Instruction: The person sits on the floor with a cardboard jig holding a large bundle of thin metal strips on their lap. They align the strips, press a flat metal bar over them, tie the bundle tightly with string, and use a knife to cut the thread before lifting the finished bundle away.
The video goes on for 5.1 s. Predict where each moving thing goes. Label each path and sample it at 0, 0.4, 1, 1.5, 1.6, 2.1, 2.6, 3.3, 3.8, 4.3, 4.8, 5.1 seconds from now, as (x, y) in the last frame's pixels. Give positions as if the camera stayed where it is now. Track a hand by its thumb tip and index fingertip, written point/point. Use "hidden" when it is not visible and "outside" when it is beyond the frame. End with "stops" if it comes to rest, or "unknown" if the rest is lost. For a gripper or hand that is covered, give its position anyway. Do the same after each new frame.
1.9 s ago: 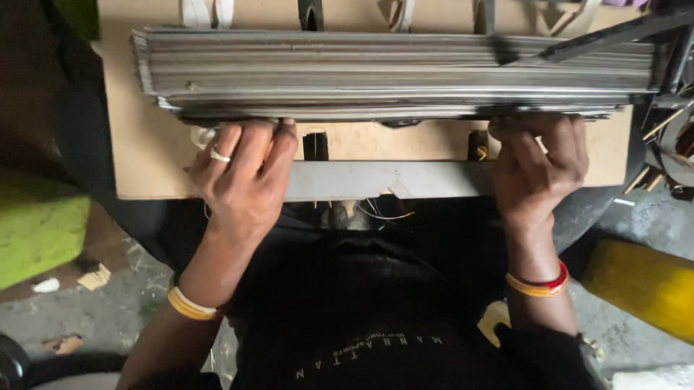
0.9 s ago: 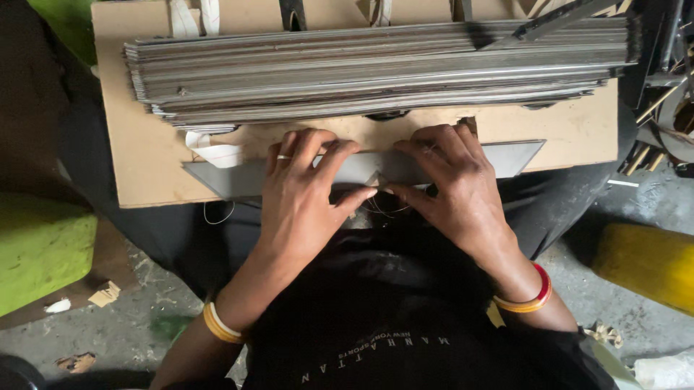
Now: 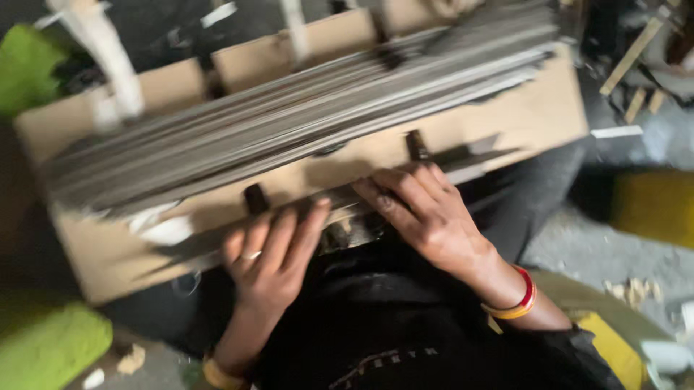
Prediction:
dark metal knife: (455, 19) (455, 19) (455, 19) (455, 19) (455, 19) (455, 19) (486, 12) (533, 114) (464, 148) (502, 133) (526, 124) (526, 124)
notched grey metal strip: (338, 198) (350, 188) (350, 164) (343, 148) (343, 147) (334, 146) (329, 146) (338, 150) (334, 150) (328, 147) (327, 148) (323, 151)
left hand: (312, 221)/(319, 201) (305, 200)/(312, 186) (326, 178)/(332, 157) (309, 169)/(324, 148) (313, 164)/(319, 147) (303, 152)/(313, 155) (307, 150)/(308, 138) (320, 147)/(316, 150) (316, 153)/(316, 149) (308, 161)/(306, 152) (224, 187)/(228, 175) (219, 189)/(229, 177)
right hand: (391, 207)/(367, 179) (525, 112)/(520, 108) (559, 85)/(546, 83) (543, 104)/(534, 95) (541, 106)/(529, 96) (549, 107)/(523, 97) (438, 38)/(450, 17) (527, 100)/(544, 80) (453, 156)/(446, 140) outside (541, 108)/(533, 95) (479, 108)/(474, 117)

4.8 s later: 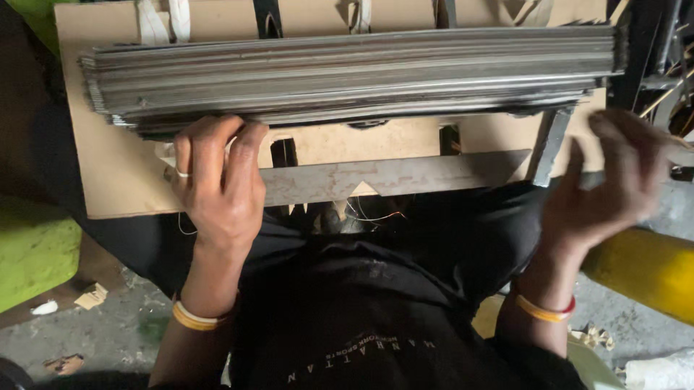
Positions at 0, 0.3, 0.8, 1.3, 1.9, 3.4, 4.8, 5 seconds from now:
notched grey metal strip: (361, 177) (361, 177) (361, 177) (359, 176) (368, 172) (330, 129) (366, 119) (363, 119)
left hand: (251, 135)/(260, 124) (244, 136)/(259, 126) (252, 145)/(257, 138) (349, 204)/(324, 149) (343, 178)/(349, 158) (160, 143)/(154, 150) (338, 119)/(336, 117) (336, 119)/(339, 113)
right hand: (569, 135)/(566, 121) (510, 123)/(504, 129) (497, 125)/(496, 129) (400, 185)/(412, 150) (416, 171)/(419, 154) (425, 134)/(427, 123) (559, 155)/(548, 143) (560, 150)/(553, 145)

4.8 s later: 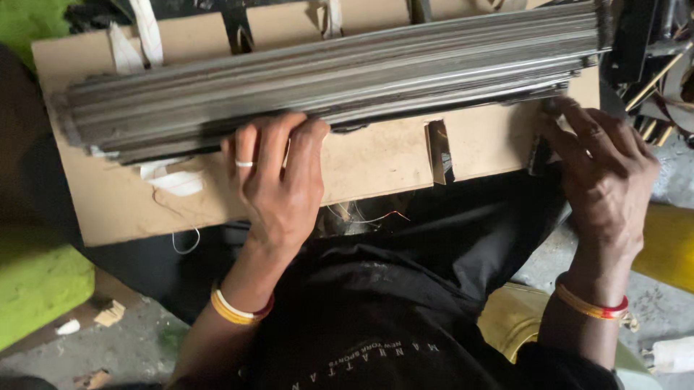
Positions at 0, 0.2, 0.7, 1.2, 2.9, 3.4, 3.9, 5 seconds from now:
dark metal knife: (541, 146) (546, 139) (556, 181) (475, 171) hidden hidden hidden (462, 16)
notched grey metal strip: hidden hidden hidden hidden hidden (97, 238) (107, 239) (151, 126)
left hand: (321, 125)/(318, 125) (318, 125)/(319, 120) (326, 129)/(329, 117) (339, 134)/(334, 123) (260, 152)/(259, 150) (151, 248)/(115, 268) (158, 243)/(117, 266) (311, 247)/(261, 220)
right hand: (556, 139)/(544, 128) (557, 133)/(550, 129) (582, 186)/(655, 185) (508, 168)/(532, 151) (473, 103)/(482, 109) (426, 87)/(425, 84) unknown

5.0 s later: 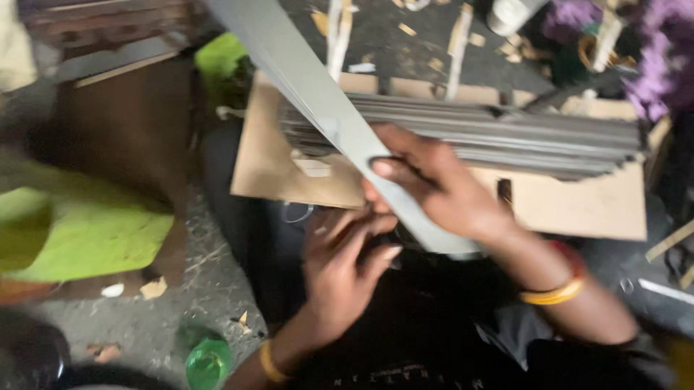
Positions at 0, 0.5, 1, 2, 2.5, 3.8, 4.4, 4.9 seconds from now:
notched grey metal strip: (336, 119) (429, 222) (433, 209) (440, 207) (440, 207) (449, 173) (446, 183) (435, 175)
left hand: (395, 238)/(372, 202) (388, 232)/(409, 194) (415, 228)/(417, 189) (433, 224)/(433, 185) (433, 223)/(428, 193) (411, 180)/(420, 170) (419, 183)/(427, 177) (415, 174)/(422, 169)
right hand: (373, 169)/(355, 153) (464, 235)/(448, 216) (452, 225)/(459, 197) (460, 224)/(470, 194) (457, 228)/(465, 196) (608, 191)/(615, 188) (605, 193)/(608, 185) (614, 194)/(630, 190)

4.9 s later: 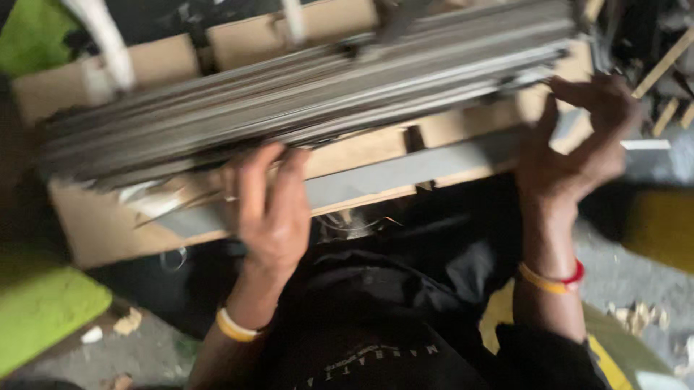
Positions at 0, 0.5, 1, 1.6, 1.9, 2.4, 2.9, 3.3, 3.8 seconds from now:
notched grey metal strip: (325, 146) (320, 141) (339, 137) (334, 136) (336, 135) hidden hidden hidden hidden
left hand: (299, 156)/(301, 149) (311, 145)/(305, 146) (303, 159)/(303, 149) (284, 156)/(287, 151) (283, 152)/(285, 158) (357, 208)/(334, 161) (346, 198)/(331, 161) (337, 198)/(325, 162) (345, 197)/(344, 170)
right hand: (555, 94)/(574, 87) (450, 72)/(495, 19) (457, 122)/(451, 113) (461, 125)/(445, 117) (459, 129)/(440, 115) (381, 187)/(373, 153) (380, 176)/(385, 152) (368, 191)/(365, 145) (385, 180)/(383, 170)

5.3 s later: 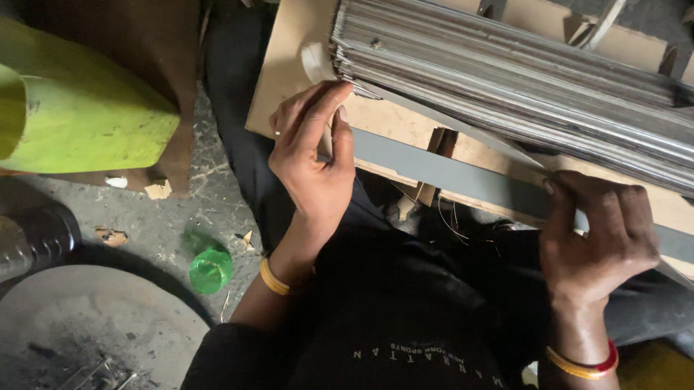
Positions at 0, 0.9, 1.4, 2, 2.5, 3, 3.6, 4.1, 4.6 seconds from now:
notched grey metal strip: (526, 160) (528, 161) (531, 156) (503, 161) (511, 148) (506, 145) (544, 149) (542, 147) (549, 147)
left hand: (339, 114)/(342, 85) (345, 103)/(340, 90) (344, 110)/(341, 91) (371, 106)/(368, 108) (363, 102)/(366, 103) (369, 103)/(361, 109) (506, 145)/(516, 136) (507, 145)/(527, 135) (523, 156)/(531, 148)
right hand: (564, 197)/(564, 186) (550, 181)/(552, 175) (557, 173)/(550, 160) (565, 197)/(568, 181) (582, 177)/(591, 182) (578, 177)/(589, 189) (582, 173)/(597, 173) outside (683, 237)/outside

